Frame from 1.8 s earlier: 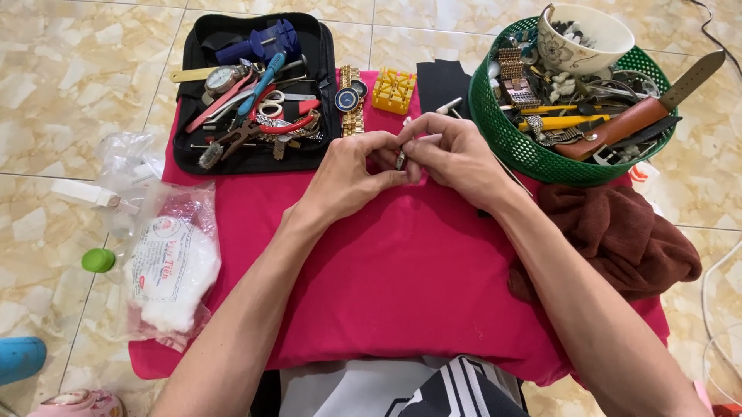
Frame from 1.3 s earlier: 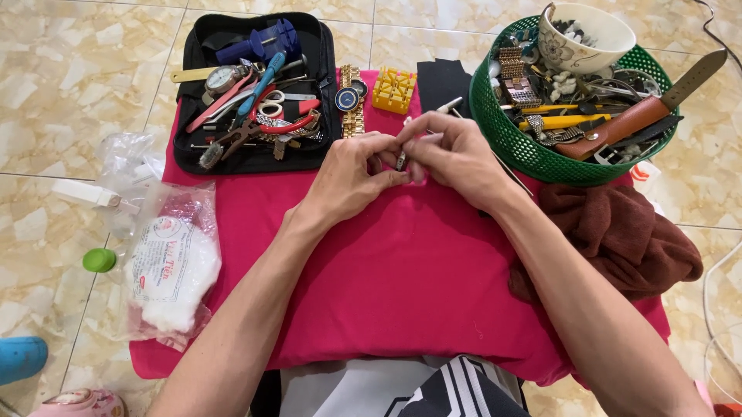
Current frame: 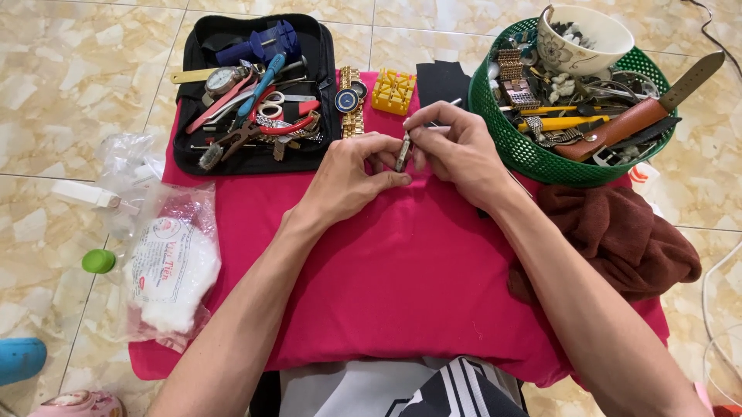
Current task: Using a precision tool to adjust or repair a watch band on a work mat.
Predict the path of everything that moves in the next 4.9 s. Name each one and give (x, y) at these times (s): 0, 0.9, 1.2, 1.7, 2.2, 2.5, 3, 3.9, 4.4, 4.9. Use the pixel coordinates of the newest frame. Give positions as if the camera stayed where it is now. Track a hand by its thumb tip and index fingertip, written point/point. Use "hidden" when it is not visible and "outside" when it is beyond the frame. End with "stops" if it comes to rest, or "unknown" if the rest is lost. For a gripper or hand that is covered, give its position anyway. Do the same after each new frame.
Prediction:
right hand: (417, 130)/(408, 127) (411, 143)/(401, 142) (415, 133)/(406, 129) (415, 131)/(407, 128) (414, 136)/(406, 131) (412, 140)/(403, 136) (421, 134)/(415, 133) (420, 133)/(416, 129) (412, 144)/(408, 139) (413, 143)/(409, 140)

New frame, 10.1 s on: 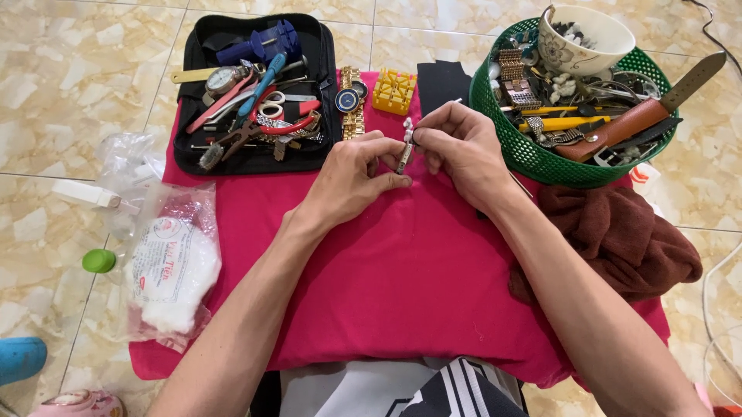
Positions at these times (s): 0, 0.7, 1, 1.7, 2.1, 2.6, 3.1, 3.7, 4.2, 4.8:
left hand: (407, 184)/(405, 153) (408, 184)/(406, 152) (409, 185)/(406, 151) (408, 183)/(405, 149) (411, 183)/(405, 153) (407, 176)/(406, 145) (406, 173)/(402, 141) (401, 170)/(400, 142) (402, 176)/(402, 142) (406, 182)/(405, 147)

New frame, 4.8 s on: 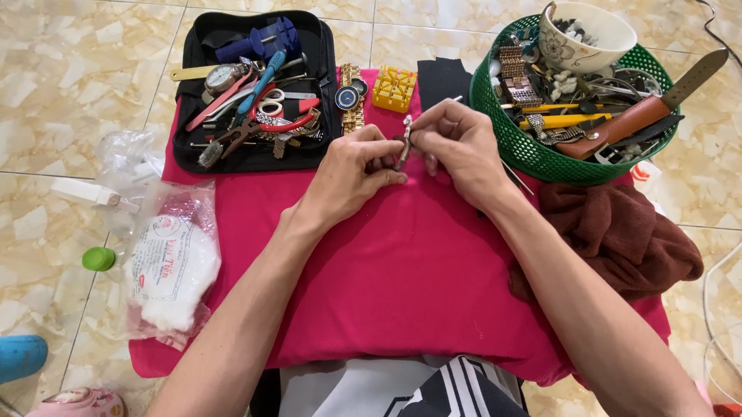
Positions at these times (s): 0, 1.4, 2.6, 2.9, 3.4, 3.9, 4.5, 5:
left hand: (406, 181)/(405, 147) (404, 170)/(396, 153) (405, 181)/(392, 165) (405, 185)/(394, 167) (405, 183)/(392, 167) stops
right hand: (418, 135)/(415, 130) (413, 140)/(410, 136) (415, 144)/(409, 139) (416, 148)/(407, 142) (417, 150)/(406, 146) (414, 151)/(405, 146) (422, 142)/(410, 137) (415, 138)/(411, 133)

